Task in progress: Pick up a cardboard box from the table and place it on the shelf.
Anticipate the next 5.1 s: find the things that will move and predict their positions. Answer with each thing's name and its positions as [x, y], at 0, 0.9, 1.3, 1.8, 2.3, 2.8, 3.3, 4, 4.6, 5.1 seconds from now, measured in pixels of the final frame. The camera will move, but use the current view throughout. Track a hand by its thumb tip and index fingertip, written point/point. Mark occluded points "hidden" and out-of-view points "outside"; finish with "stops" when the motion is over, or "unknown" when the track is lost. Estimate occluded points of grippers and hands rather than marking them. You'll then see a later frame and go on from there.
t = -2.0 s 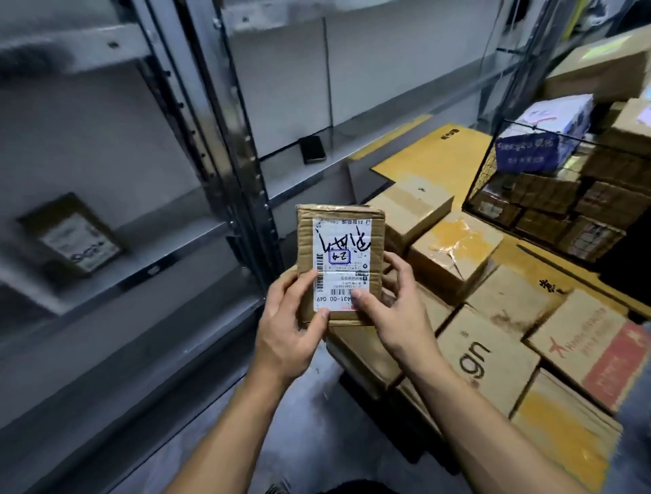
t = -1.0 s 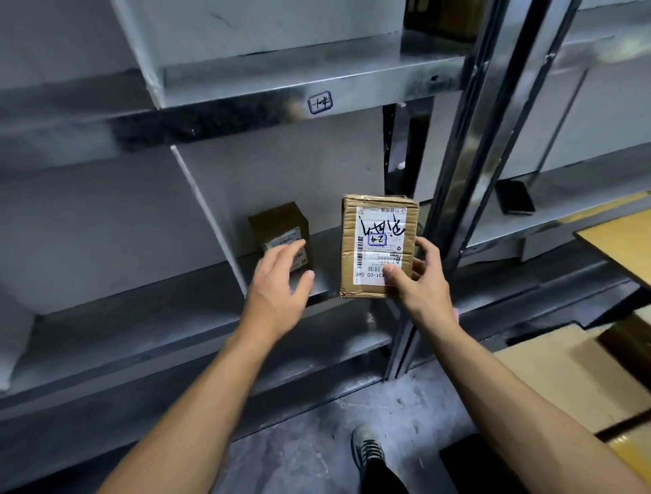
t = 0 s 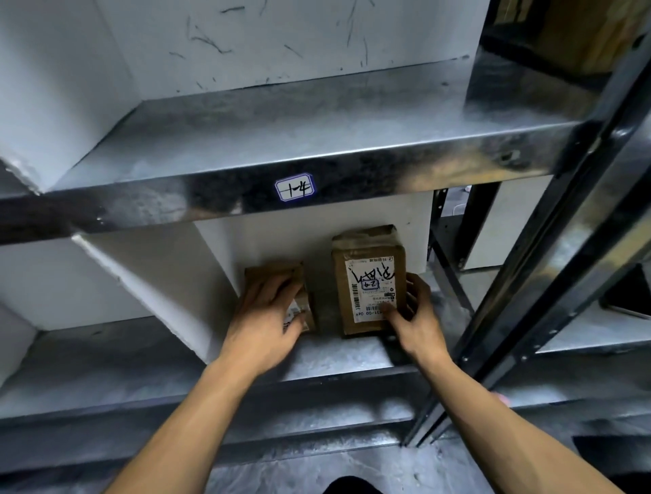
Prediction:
small brown box with black handwriting on its white label: [370, 280] [374, 296] stops
left hand: [301, 315]/[295, 284] [316, 344]/[317, 309] [331, 443]/[340, 392] outside unknown
right hand: [380, 305]/[399, 278] [410, 349]/[431, 328] [409, 479]/[432, 450] outside unknown

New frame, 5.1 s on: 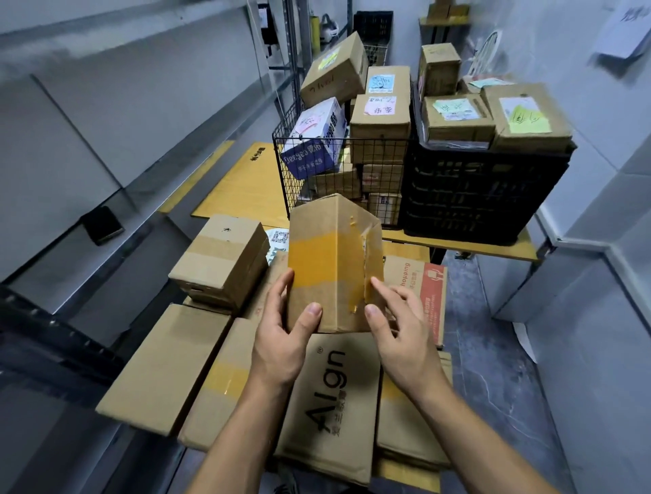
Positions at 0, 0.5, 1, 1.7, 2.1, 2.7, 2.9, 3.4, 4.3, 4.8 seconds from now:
cardboard box covered in wide orange tape: [334, 265] [353, 264] [326, 266] [108, 379] outside hidden hidden hidden hidden hidden
left hand: [320, 307]/[295, 267] [318, 308]/[316, 275] [306, 317]/[281, 273] [117, 446]/[54, 409] outside unknown
right hand: [371, 306]/[373, 277] [361, 300]/[379, 262] [376, 297]/[372, 267] [159, 401]/[159, 324] outside outside unknown

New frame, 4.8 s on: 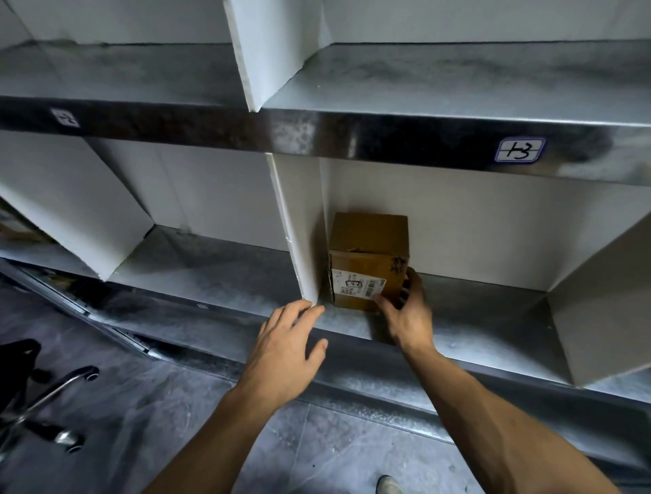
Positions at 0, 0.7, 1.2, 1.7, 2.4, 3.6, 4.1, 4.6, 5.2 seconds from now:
left hand: [325, 334]/[321, 300] [333, 356]/[338, 319] [507, 457]/[524, 413] outside unknown
right hand: [374, 293]/[398, 268] [406, 336]/[416, 323] outside outside unknown

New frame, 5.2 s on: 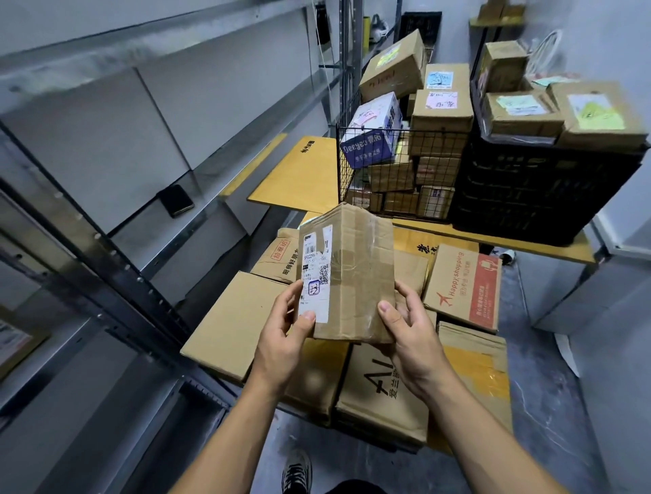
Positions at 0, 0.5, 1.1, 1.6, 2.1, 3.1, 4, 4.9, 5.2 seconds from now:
plain brown box with clear tape and a torn label: [346, 273] [305, 284] [79, 408] outside outside outside outside outside hidden
left hand: [314, 310]/[303, 283] [290, 333]/[270, 293] outside/[12, 457] outside unknown
right hand: [378, 307]/[385, 282] [342, 307]/[342, 282] [92, 463]/[112, 387] outside outside outside outside outside [332, 487]/[346, 442]

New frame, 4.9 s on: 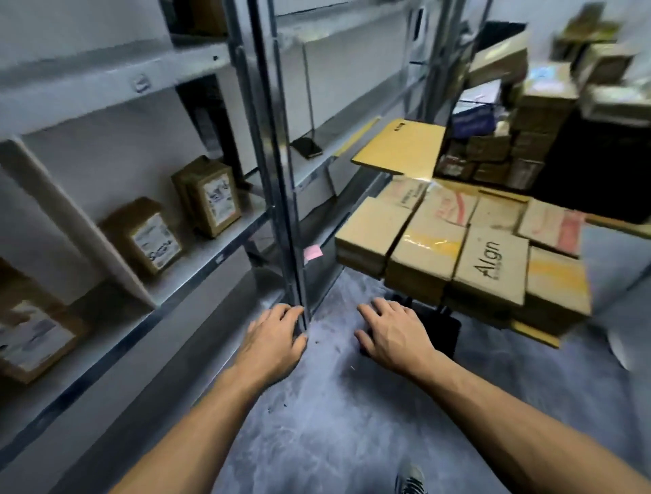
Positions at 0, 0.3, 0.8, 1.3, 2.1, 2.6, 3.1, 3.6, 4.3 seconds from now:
worn cardboard box with a yellow tape stripe: [555, 290] [555, 290] [555, 290] [550, 286] [587, 284] [613, 282] [605, 281] [608, 276] [584, 239]
left hand: [306, 329]/[302, 302] [433, 284]/[430, 262] [532, 278]/[533, 261] [549, 281]/[546, 272] [584, 279]/[576, 256] [618, 282]/[592, 263] [631, 294]/[612, 260] [644, 274]/[621, 259] [631, 248]/[571, 217]
right hand: [355, 331]/[363, 314] [474, 297]/[480, 281] [562, 293]/[569, 286] [564, 292]/[580, 282] [608, 294]/[625, 278] outside outside/[640, 284] [636, 291]/[648, 275] [628, 267]/[635, 243]

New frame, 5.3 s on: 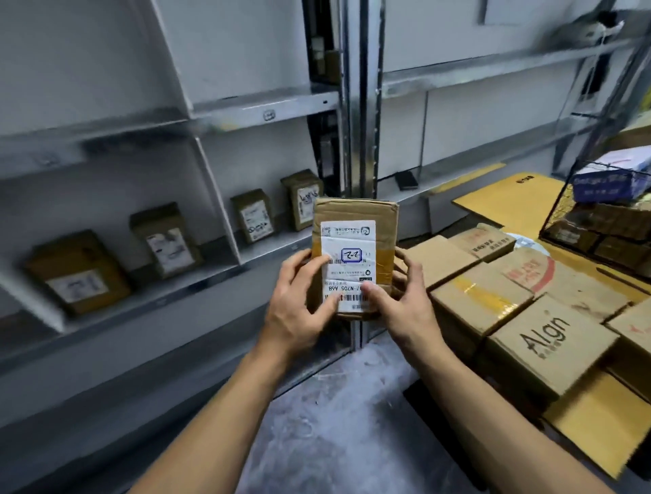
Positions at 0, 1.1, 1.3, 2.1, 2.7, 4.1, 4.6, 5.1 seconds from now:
worn cardboard box with a yellow tape stripe: [353, 258] outside outside outside outside outside outside hidden
left hand: [338, 294]/[326, 257] outside outside outside outside outside outside [12, 470]/[48, 431]
right hand: [363, 283]/[389, 247] [48, 274]/[61, 235] [19, 289]/[31, 251] outside outside outside outside outside/[93, 487]

